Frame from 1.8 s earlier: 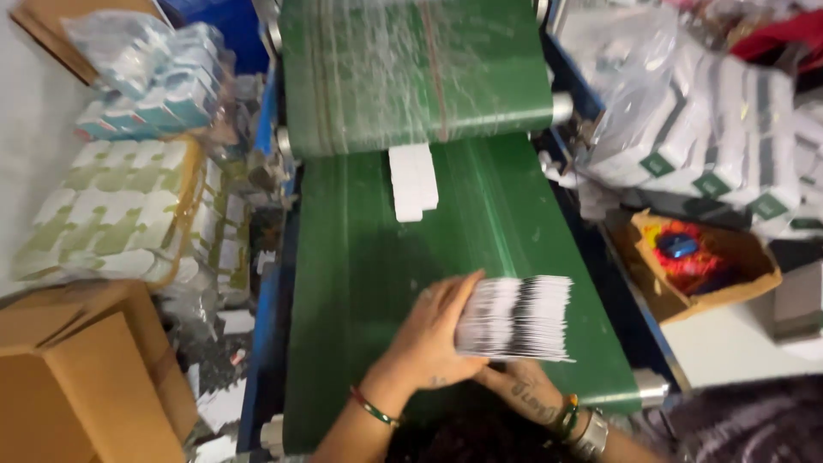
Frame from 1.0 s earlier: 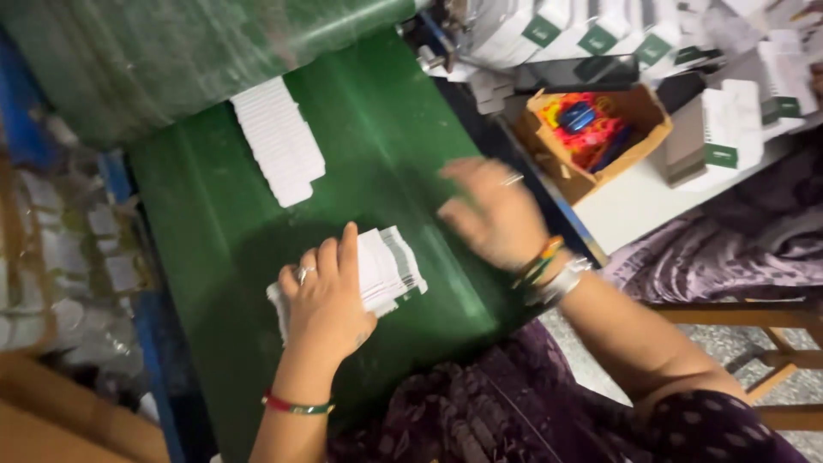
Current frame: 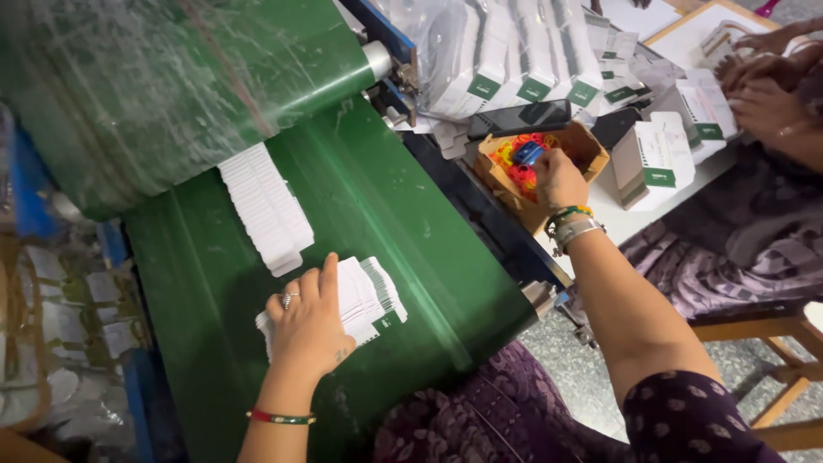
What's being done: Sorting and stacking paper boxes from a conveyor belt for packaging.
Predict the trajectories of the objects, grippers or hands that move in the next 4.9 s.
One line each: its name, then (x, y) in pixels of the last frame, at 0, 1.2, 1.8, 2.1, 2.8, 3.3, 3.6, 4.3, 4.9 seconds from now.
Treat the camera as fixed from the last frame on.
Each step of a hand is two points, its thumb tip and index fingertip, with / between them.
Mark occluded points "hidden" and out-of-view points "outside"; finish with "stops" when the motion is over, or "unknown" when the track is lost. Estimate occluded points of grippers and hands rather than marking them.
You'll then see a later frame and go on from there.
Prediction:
stack of flat white paper boxes: (339, 305) (353, 329) (355, 319) (356, 311) (336, 335) (337, 340) (344, 340) (417, 326) (595, 221)
left hand: (346, 341)/(328, 253) (377, 361)/(352, 272) (373, 335)/(359, 244) (376, 332)/(345, 247) (295, 380)/(294, 378) (306, 360)/(302, 328) (339, 380)/(293, 316) (363, 377)/(344, 267) (392, 384)/(417, 370)
right hand: (535, 163)/(541, 162) (396, 278)/(386, 282) (401, 308)/(374, 245) (391, 334)/(353, 269) (378, 350)/(338, 289) (379, 357)/(332, 299) (391, 354)/(344, 292) (470, 371)/(443, 281) (563, 257)/(642, 238)

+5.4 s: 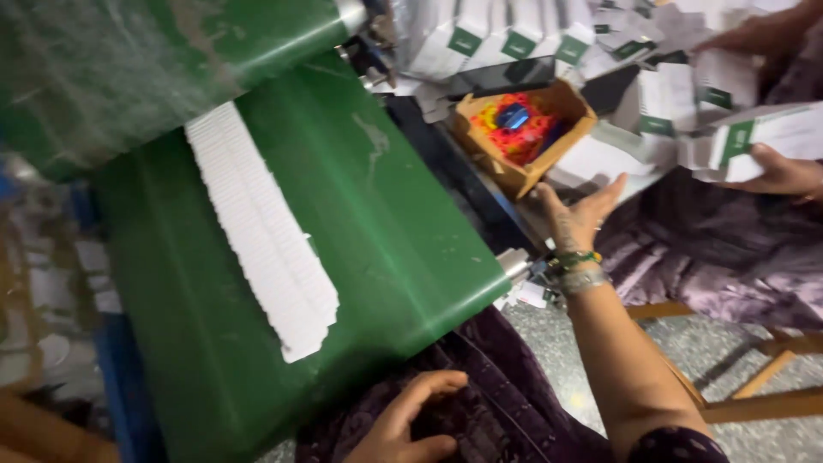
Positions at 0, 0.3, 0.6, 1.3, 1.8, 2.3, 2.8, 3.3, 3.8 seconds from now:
stack of flat white paper boxes: (594, 167) (583, 207) stops
stack of flat white paper boxes: (264, 231) (264, 231) (264, 231) (264, 231) (264, 231) (264, 231) (316, 299) (287, 216) (292, 210)
yellow rubber band: hidden hidden hidden (550, 130) (463, 225) (438, 419) hidden hidden hidden
left hand: (448, 443)/(454, 375) (449, 450)/(445, 386) (428, 453)/(422, 395) (443, 439)/(439, 385) (434, 349)/(399, 305) (418, 436)/(412, 432) (289, 316)/(291, 307) (208, 202)/(218, 193) (212, 168)/(236, 170)
right hand: (541, 193)/(628, 178) (535, 142)/(543, 125) (528, 147)/(539, 142) (554, 129)/(556, 122) (476, 209)/(482, 216) (478, 381)/(449, 389) (347, 315)/(335, 303) (269, 150)/(252, 192) (246, 132)/(238, 160)

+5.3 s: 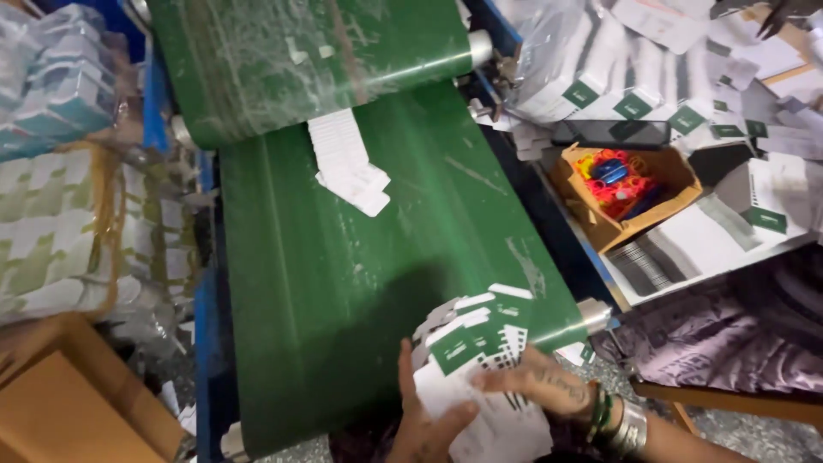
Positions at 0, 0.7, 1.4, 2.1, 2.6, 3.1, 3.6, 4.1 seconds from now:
stack of flat white paper boxes: (478, 373) (422, 286) (417, 292) (411, 315) (405, 325) (403, 289) (418, 302) (418, 300)
yellow rubber band: hidden hidden hidden hidden (432, 265) (433, 241) (451, 249) (431, 254)
left hand: (466, 400)/(418, 338) (421, 330)/(346, 258) (424, 330)/(415, 245) (438, 346)/(430, 267) (410, 366)/(407, 286) (403, 332)/(370, 255) (422, 341)/(402, 255) (431, 330)/(407, 257)
right hand: (478, 369)/(461, 336) (418, 344)/(429, 267) (431, 387)/(412, 384) (462, 323)/(455, 235) (436, 353)/(411, 277) (426, 321)/(422, 246) (445, 307)/(444, 242) (445, 335)/(420, 259)

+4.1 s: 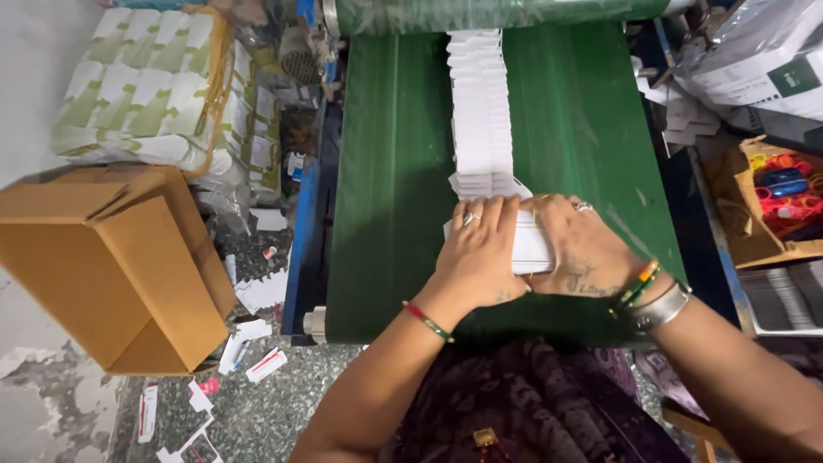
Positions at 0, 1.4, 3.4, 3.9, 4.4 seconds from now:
stack of flat white paper boxes: (521, 240) (518, 261) hidden hidden hidden
stack of flat white paper boxes: (481, 113) (481, 113) (529, 151) (533, 163) (531, 189)
left hand: (518, 276)/(516, 194) (487, 302)/(486, 219) (551, 99)/(522, 60) (541, 91)/(509, 74) (548, 132)/(520, 98)
right hand: (530, 285)/(527, 200) (534, 303)/(520, 211) unknown

